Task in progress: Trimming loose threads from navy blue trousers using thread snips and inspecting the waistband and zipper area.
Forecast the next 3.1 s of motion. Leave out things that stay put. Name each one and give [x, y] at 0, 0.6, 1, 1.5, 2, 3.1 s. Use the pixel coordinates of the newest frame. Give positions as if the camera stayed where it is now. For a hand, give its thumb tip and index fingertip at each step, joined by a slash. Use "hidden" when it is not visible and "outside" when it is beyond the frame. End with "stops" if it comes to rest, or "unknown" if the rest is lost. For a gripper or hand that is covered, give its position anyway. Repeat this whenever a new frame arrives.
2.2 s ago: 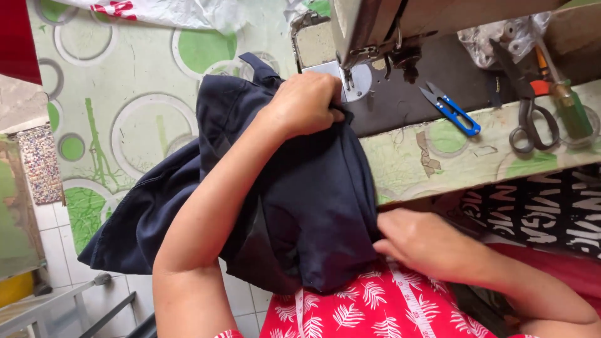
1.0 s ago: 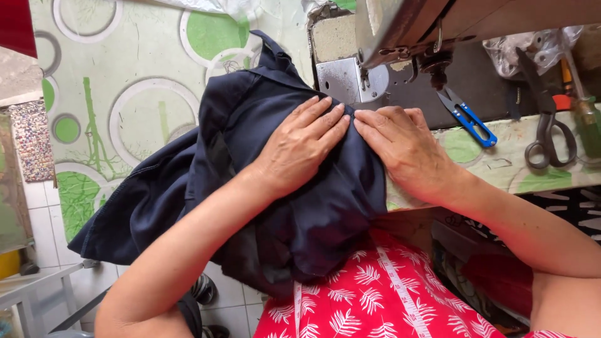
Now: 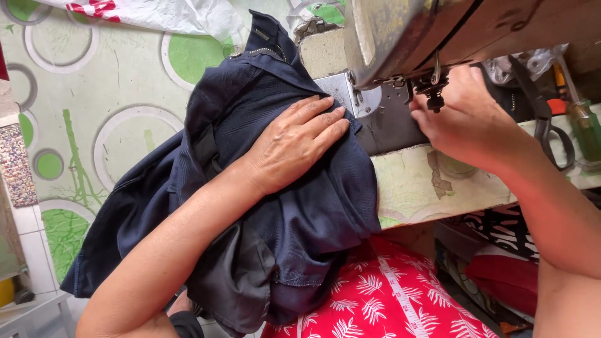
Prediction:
navy blue trousers: [258, 192] [260, 196] [262, 195] [260, 196] [260, 193] [276, 169]
left hand: [334, 133]/[348, 123] [338, 134]/[349, 124] [339, 131]/[350, 124] [341, 132]/[348, 125] [338, 134]/[344, 126] [343, 111]/[351, 103]
right hand: [394, 105]/[403, 106] [395, 96]/[395, 89] [383, 100]/[376, 92] [379, 114]/[368, 107] [374, 129]/[357, 118] [396, 126]/[373, 112]

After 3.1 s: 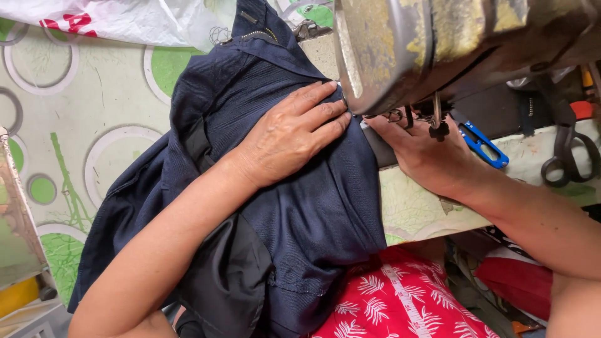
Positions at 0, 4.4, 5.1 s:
navy blue trousers: [268, 192] [252, 220] [226, 237]
left hand: [338, 128]/[347, 118] [296, 126]/[300, 111] [251, 144]/[229, 140]

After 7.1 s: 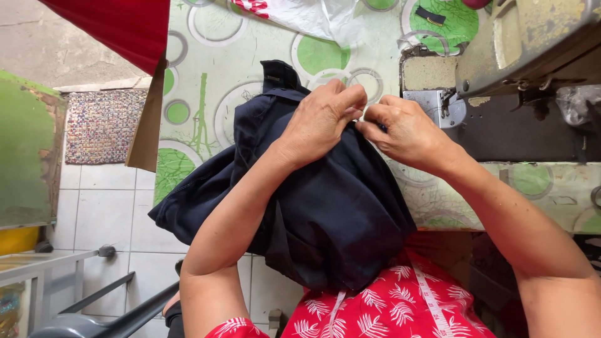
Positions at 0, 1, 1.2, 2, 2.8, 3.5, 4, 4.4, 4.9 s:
navy blue trousers: [305, 188] [313, 191] [313, 194] [308, 196] [307, 190] [307, 189] [304, 185] [308, 194] [309, 219]
blue thread snips: hidden [412, 117] [411, 121] [391, 145] [382, 138] [385, 136] [457, 124] [487, 136] [487, 136]
left hand: [360, 111]/[364, 105] [378, 136]/[378, 126] [381, 141]/[377, 134] [361, 136]/[362, 135] [367, 126]/[364, 130] [368, 125]/[363, 131] [276, 36]/[254, 24] [290, 114]/[291, 97] [303, 126]/[304, 116]
right hand: [360, 124]/[375, 127] [391, 127]/[398, 132] [392, 128]/[402, 134] [378, 149]/[392, 150] [375, 145]/[387, 148] [373, 141]/[385, 147] [451, 129]/[455, 123] [390, 159]/[391, 138] [336, 183]/[334, 151]

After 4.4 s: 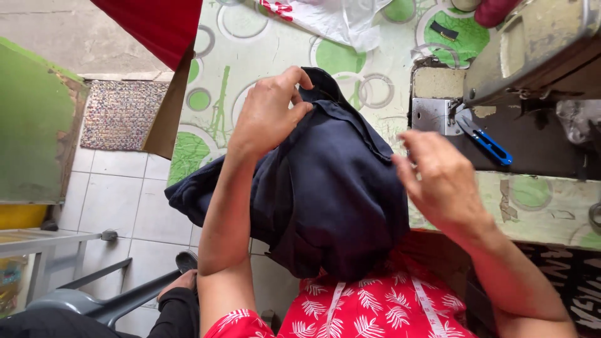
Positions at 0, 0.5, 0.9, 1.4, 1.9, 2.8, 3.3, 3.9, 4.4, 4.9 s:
navy blue trousers: [315, 178] [313, 206] [403, 279] hidden [405, 253] [385, 222] [381, 220] [380, 216] [387, 218] [379, 216]
blue thread snips: [486, 141] [486, 141] [486, 141] [486, 141] [486, 141] [486, 141] [486, 141] [486, 141] [484, 137] [580, 178]
left hand: [304, 107]/[307, 92] [316, 115]/[318, 104] [353, 188]/[342, 171] unknown
right hand: [394, 157]/[397, 138] [341, 177]/[341, 147] [530, 243]/[514, 177] outside [467, 184]/[457, 182] [437, 171]/[436, 179] [428, 179]/[428, 162] [520, 124]/[536, 127] [498, 150]/[502, 143] [586, 182]/[573, 158]

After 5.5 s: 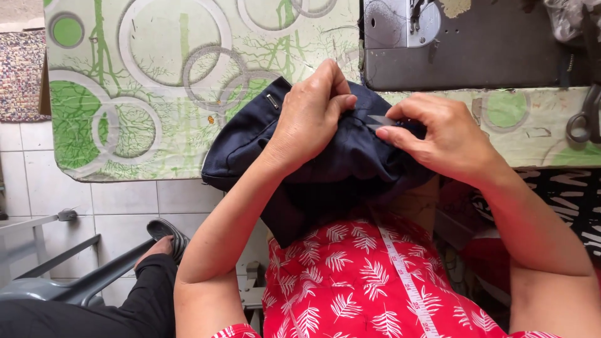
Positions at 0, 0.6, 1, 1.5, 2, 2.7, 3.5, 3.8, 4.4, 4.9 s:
navy blue trousers: [329, 164] [320, 167] [317, 172] [321, 168] [323, 165] [332, 172] [284, 159] [279, 160] [274, 168] [281, 172]
blue thread snips: [391, 124] [371, 114] [364, 117] [386, 110] [380, 103] [400, 91] [439, 61] [449, 100] [433, 87] [422, 163]
left hand: [350, 100]/[340, 97] [354, 100]/[341, 98] [354, 101]/[344, 98] [298, 47]/[265, 24] [352, 135]/[344, 137] [354, 116]/[349, 93] [360, 159]/[361, 160] [356, 166]/[355, 169] [353, 171]/[352, 176] [356, 176]/[352, 185]
right hand: [380, 132]/[389, 123] [369, 116]/[387, 120] [363, 123]/[379, 123] [372, 119]/[390, 109] [381, 95]/[378, 90] [374, 89]/[392, 91] [417, 65]/[430, 66] [403, 110]/[406, 86] [397, 89]/[410, 93] [405, 170]/[409, 147]

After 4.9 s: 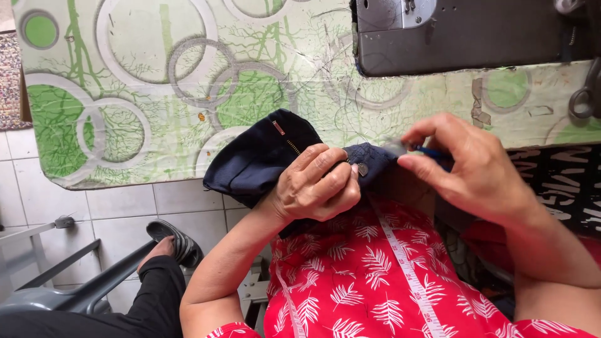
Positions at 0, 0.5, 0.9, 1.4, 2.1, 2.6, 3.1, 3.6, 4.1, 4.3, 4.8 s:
blue thread snips: [423, 151] [399, 161] [397, 160] [397, 160] [417, 161] [402, 158] [404, 157] [410, 147] [444, 103] [438, 152] [400, 167]
left hand: [355, 169]/[352, 178] [362, 171]/[356, 179] [363, 174]/[359, 178] [363, 174]/[359, 179] [359, 167]/[359, 172] [363, 173]/[362, 174] [364, 175]/[363, 175] [365, 172]/[362, 176] [358, 166]/[357, 172] [360, 167]/[359, 173] [369, 182]/[365, 181]
right hand: [405, 159]/[408, 135] [390, 167]/[397, 154] [387, 165]/[394, 154] [383, 160]/[389, 155] [401, 162]/[409, 150] [388, 158]/[396, 152] [390, 159]/[398, 151] [392, 148]/[397, 143] [422, 104]/[433, 82] [416, 156]/[421, 137] [386, 169]/[396, 160]

